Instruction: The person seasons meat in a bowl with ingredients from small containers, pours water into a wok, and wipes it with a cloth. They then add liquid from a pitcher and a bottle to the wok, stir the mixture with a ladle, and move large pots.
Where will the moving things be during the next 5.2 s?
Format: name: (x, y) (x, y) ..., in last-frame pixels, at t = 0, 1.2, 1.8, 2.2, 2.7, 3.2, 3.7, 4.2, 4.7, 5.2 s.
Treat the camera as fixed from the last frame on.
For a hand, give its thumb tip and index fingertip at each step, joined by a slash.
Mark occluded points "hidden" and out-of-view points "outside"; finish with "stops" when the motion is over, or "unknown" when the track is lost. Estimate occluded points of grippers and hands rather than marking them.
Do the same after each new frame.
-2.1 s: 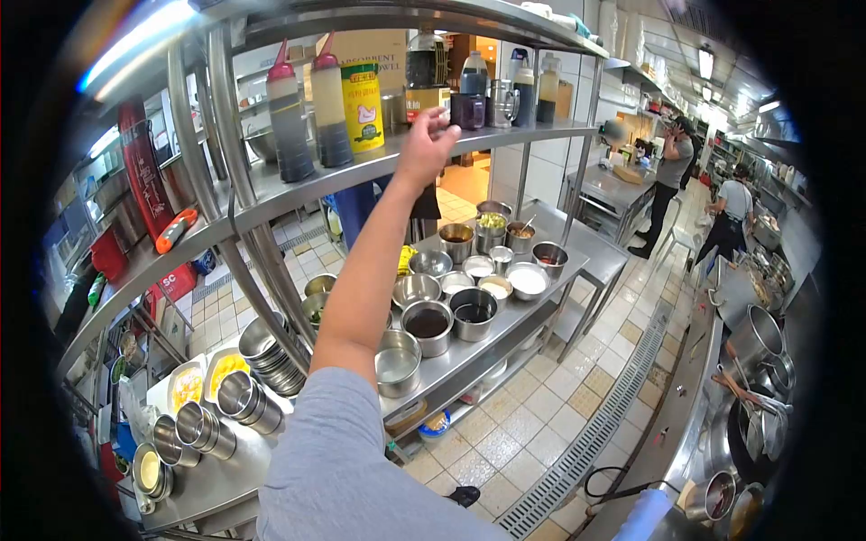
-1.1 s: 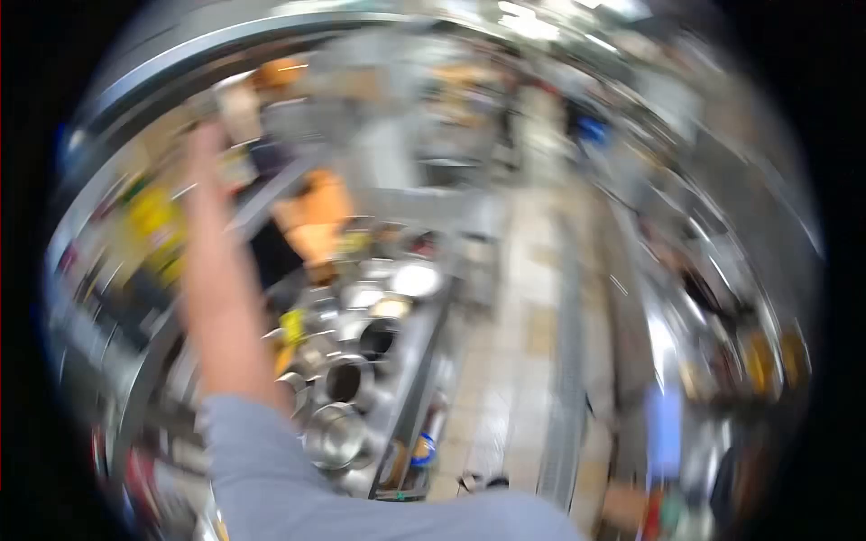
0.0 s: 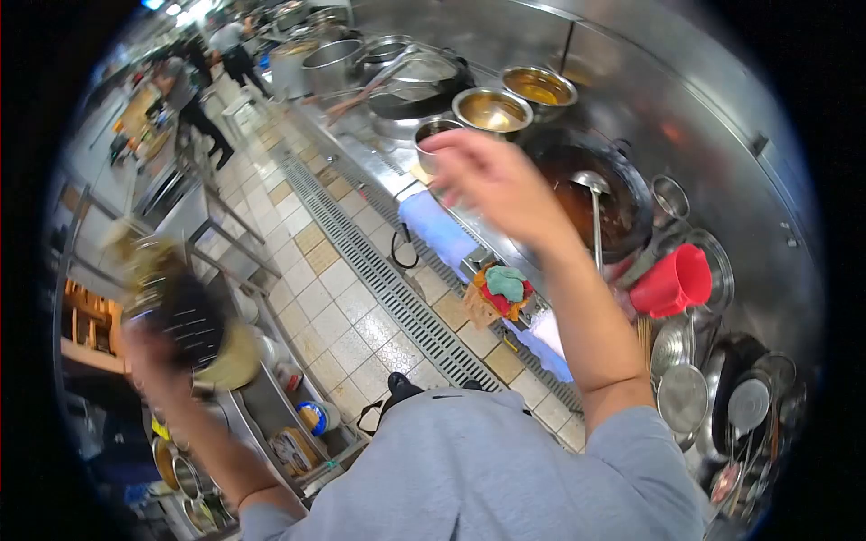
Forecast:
large dark sauce bottle with yellow label: (187, 315) (445, 163) (504, 172) (500, 171) (509, 153) (520, 146) (528, 141) (533, 137) (536, 130) (545, 128)
metal ladle with wooden handle: (597, 233) (604, 229) (590, 209) (584, 208) (587, 212) (595, 217) (601, 218) (601, 221) (598, 222) (594, 221)
left hand: (134, 323)/(142, 319) (453, 138)/(447, 138) (545, 154)/(532, 147) (542, 159)/(532, 150) (550, 144)/(540, 134) (564, 138)/(553, 130) (574, 134)/(564, 124) (578, 131)/(567, 121) (583, 127)/(570, 118) (580, 105)/(566, 106)
right hand: (439, 153)/(425, 152) (603, 281)/(615, 273) (610, 238)/(593, 220) (600, 233)/(591, 226) (600, 237)/(593, 232) (608, 240)/(603, 237) (613, 239)/(607, 236) (611, 238)/(604, 234) (605, 237)/(596, 229) (577, 240)/(576, 238)

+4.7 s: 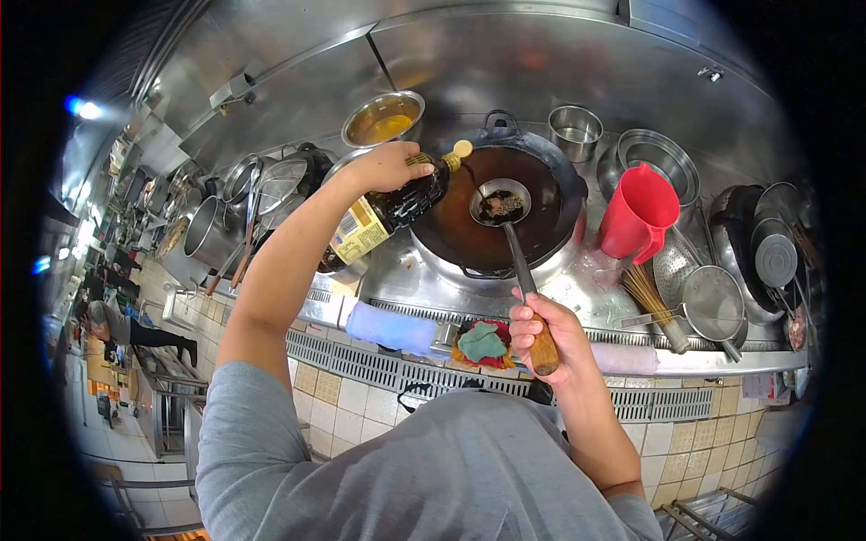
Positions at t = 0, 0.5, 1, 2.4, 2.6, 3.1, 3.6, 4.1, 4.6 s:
metal ladle with wooden handle: (518, 260) (517, 246) (510, 233) (512, 255) stops
left hand: (433, 166)/(414, 163) (410, 147)/(398, 158) (369, 182)/(364, 184) unknown
right hand: (534, 291)/(519, 288) (511, 297)/(509, 291) (514, 273)/(519, 231) (350, 429)/(348, 417) (325, 450)/(321, 428) (357, 432)/(351, 414) (528, 424)/(489, 421) (542, 365)/(546, 358) (548, 370)/(548, 365)

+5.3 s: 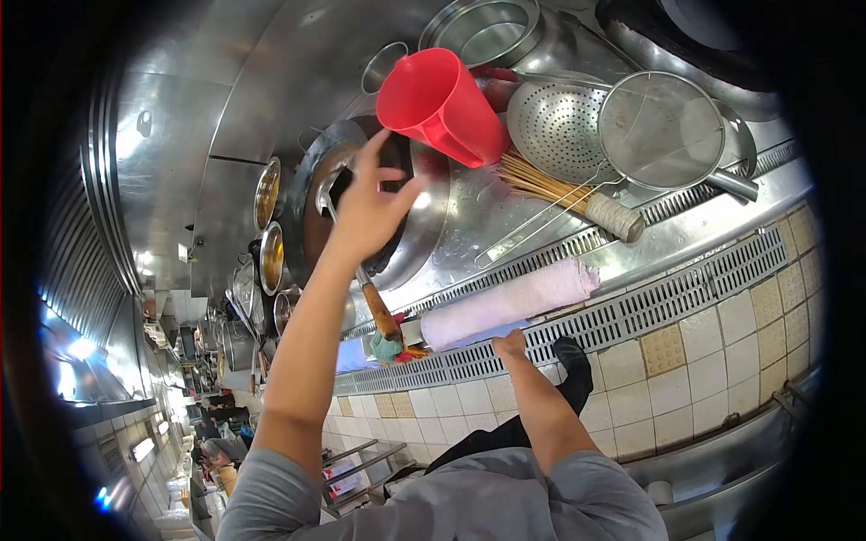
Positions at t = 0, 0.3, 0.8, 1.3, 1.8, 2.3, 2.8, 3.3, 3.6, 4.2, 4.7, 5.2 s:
shiny stainless steel stockpot: (238, 345) (238, 345) (238, 345) (238, 345) (238, 345) (238, 345) (238, 345) (256, 331) (249, 343) (206, 362) (178, 371) (196, 364)
aluminum stockpot with scorched bottom: (238, 370) (238, 370) (238, 370) (238, 370) (238, 370) (238, 370) (238, 370) (235, 371) (228, 382) (212, 378) (220, 362) (217, 376)
left hand: (413, 182)/(387, 147) (475, 133)/(433, 114) (470, 213)/(423, 143) (357, 428)/(350, 398) (405, 508)/(410, 508) (283, 458)/(291, 454) (252, 406)/(257, 403) (252, 397)/(251, 392) (243, 406)/(242, 402) (216, 395)/(213, 389) (227, 378)/(225, 373) (222, 388)/(223, 384)
right hand: (496, 326)/(501, 324) (495, 327)/(500, 325) (497, 324)/(500, 319) (488, 329)/(500, 321) (408, 405)/(416, 403) (223, 390)/(227, 388) (210, 337)/(213, 328) (242, 315)/(243, 310) (241, 341)/(247, 341) (205, 379)/(207, 380) (177, 387)/(179, 387) (196, 376)/(199, 378)

